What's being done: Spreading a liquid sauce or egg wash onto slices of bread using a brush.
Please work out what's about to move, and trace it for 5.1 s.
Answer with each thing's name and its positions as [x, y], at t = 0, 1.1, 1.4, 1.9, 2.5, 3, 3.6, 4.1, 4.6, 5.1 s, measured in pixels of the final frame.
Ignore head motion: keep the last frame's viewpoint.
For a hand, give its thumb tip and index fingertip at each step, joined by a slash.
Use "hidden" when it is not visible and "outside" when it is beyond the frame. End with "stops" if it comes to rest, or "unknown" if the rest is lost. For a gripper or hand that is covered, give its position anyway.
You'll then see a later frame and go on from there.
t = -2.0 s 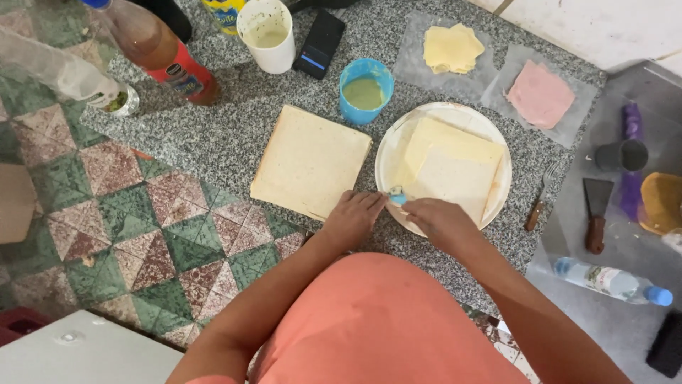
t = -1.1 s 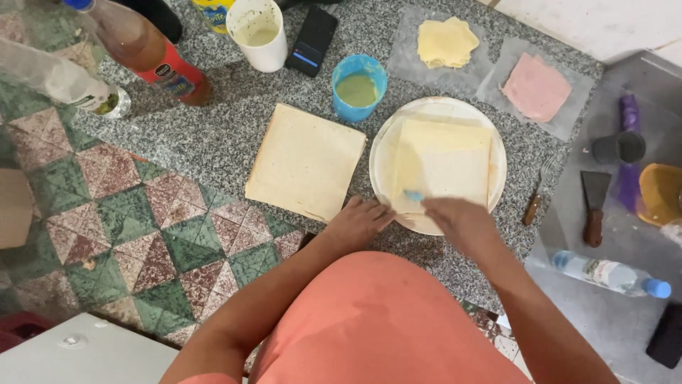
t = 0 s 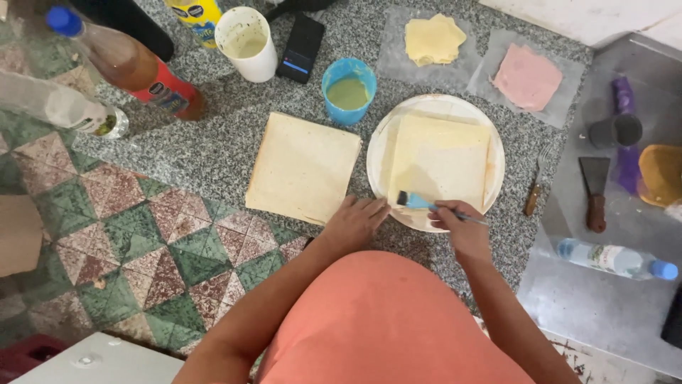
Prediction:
blue pastry brush: [433, 207] [372, 84] [434, 147] [454, 213] [441, 209] [452, 211] [453, 218] [469, 219] [465, 201] [467, 216]
left hand: [375, 223]/[390, 209] [321, 146]/[328, 121] [317, 171]/[329, 155] [368, 223]/[384, 206] [377, 231]/[392, 210] stops
right hand: [441, 211]/[439, 205] [383, 77]/[388, 76] [455, 151]/[461, 151] [470, 216]/[470, 218] [454, 207]/[452, 210] [461, 209]/[458, 212] [467, 219]/[464, 222] [489, 222]/[483, 224] [477, 209]/[475, 205] [484, 221]/[482, 218]

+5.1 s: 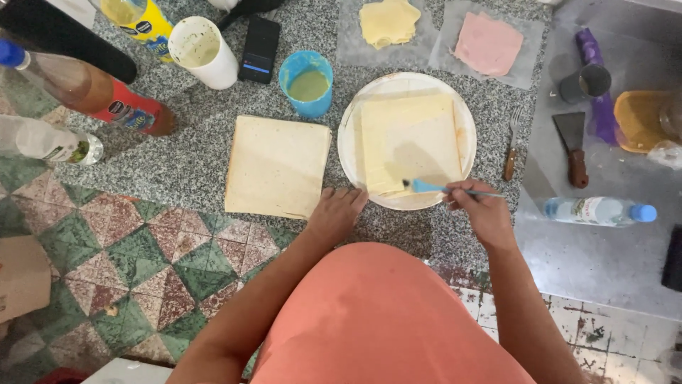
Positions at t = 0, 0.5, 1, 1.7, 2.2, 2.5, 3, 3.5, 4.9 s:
blue pastry brush: [439, 189] [426, 189] [404, 178] [402, 164] [442, 191] [425, 193] [478, 191] [333, 75] [452, 159]
left hand: [357, 213]/[366, 195] [357, 211]/[365, 194] [358, 210]/[366, 194] [358, 208]/[365, 195] [353, 207]/[363, 195] [354, 208]/[365, 193] [350, 209]/[362, 194] [309, 191]/[312, 171] [350, 203]/[356, 179]
right hand: [456, 191]/[453, 188] [439, 187]/[435, 185] [414, 177]/[413, 175] [410, 181]/[406, 172] [458, 199]/[457, 196] [435, 197]/[433, 193] [496, 198]/[493, 194] [343, 78]/[343, 71] [464, 180]/[456, 163]

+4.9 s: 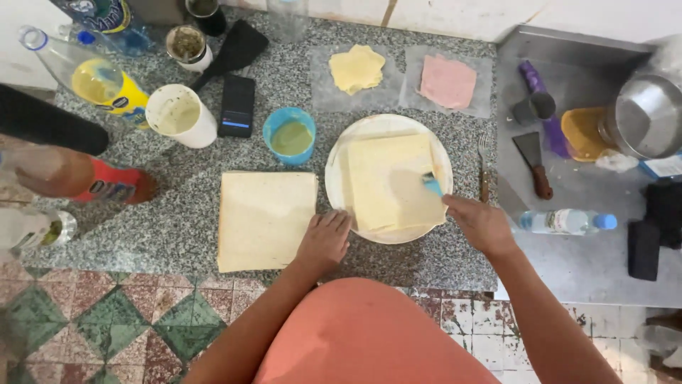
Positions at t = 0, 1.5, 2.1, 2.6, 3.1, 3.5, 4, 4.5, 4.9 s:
blue pastry brush: [439, 192] [462, 195] [472, 146] [470, 149] [475, 174] [486, 170] [402, 127] [290, 127] [326, 125]
left hand: [347, 245]/[351, 220] [352, 226]/[349, 212] [354, 226]/[350, 213] [353, 226]/[350, 212] [351, 226]/[349, 212] [350, 226]/[349, 211] [347, 229]/[346, 211] [295, 230]/[296, 211] [284, 228]/[288, 211]
right hand: [453, 211]/[443, 197] [475, 202]/[470, 197] [488, 140]/[487, 142] [488, 152]/[485, 151] [488, 182]/[494, 180] [500, 179]/[499, 174] [421, 128]/[417, 120] [284, 130]/[289, 129] [344, 116]/[343, 117]

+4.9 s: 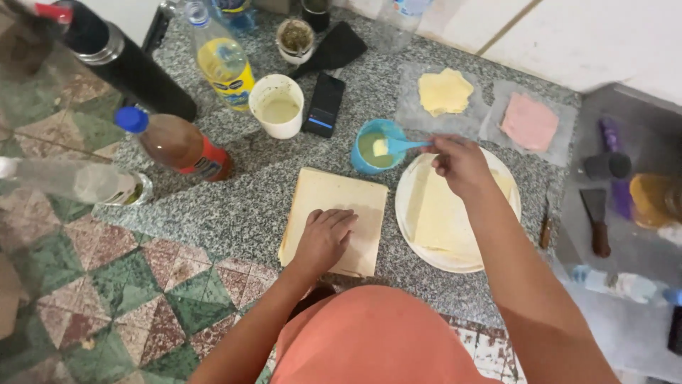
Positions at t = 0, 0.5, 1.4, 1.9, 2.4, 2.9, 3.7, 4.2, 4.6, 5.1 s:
blue pastry brush: [412, 144] [561, 224] [506, 259] [502, 256] [539, 256] [525, 251] [520, 206] [519, 285] [512, 274] [536, 283]
left hand: [349, 234]/[357, 219] [402, 250]/[408, 222] [410, 246]/[415, 221] stops
right hand: [435, 140]/[431, 140] [579, 237]/[580, 233] [513, 283]/[504, 271] [512, 282]/[501, 269] [554, 253]/[547, 251] [541, 268]/[537, 261] [529, 217]/[522, 209] [528, 301]/[525, 295] [531, 283]/[534, 283] [562, 299]/[562, 297]

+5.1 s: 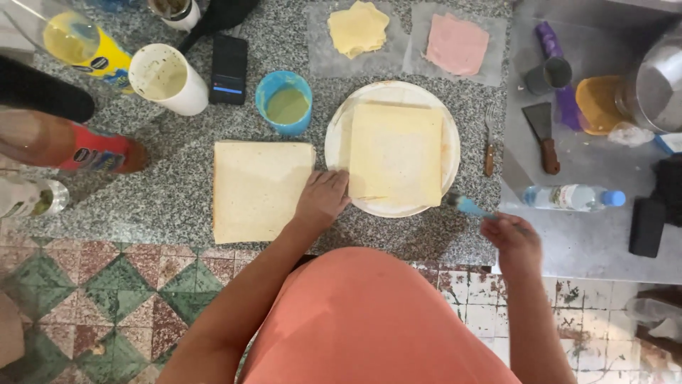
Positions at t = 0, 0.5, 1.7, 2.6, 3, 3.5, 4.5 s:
blue pastry brush: [480, 212] [350, 117] [446, 202] [435, 200] [464, 208] [442, 203] [371, 124]
left hand: [350, 199]/[347, 174] [310, 192]/[308, 168] [336, 209]/[341, 188] [343, 209]/[350, 185] [341, 209]/[348, 184] [341, 208]/[349, 185] [321, 203]/[326, 181]
right hand: [505, 223]/[506, 221] [361, 118]/[365, 110] [469, 204]/[473, 208] [446, 198]/[445, 202] [482, 209]/[482, 213] [458, 200]/[456, 204] [394, 122]/[386, 119]

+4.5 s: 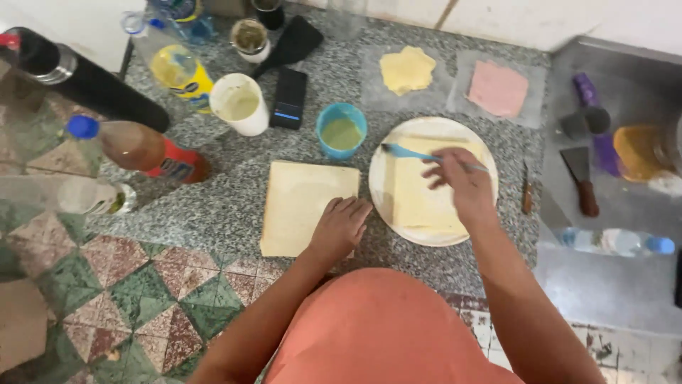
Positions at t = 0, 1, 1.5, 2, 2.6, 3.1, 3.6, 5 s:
blue pastry brush: [424, 157] [432, 137] [457, 211] [441, 219] [447, 210] [456, 187] [484, 164] [484, 221]
left hand: [363, 226]/[371, 206] [337, 226]/[345, 207] [384, 227]/[387, 199] [389, 228]/[390, 202] stops
right hand: [447, 157]/[438, 153] [465, 140]/[454, 137] [473, 231]/[460, 225] [454, 245]/[443, 230] [462, 220]/[451, 216] [478, 213]/[456, 196] [498, 157]/[491, 160] [499, 225]/[491, 219]

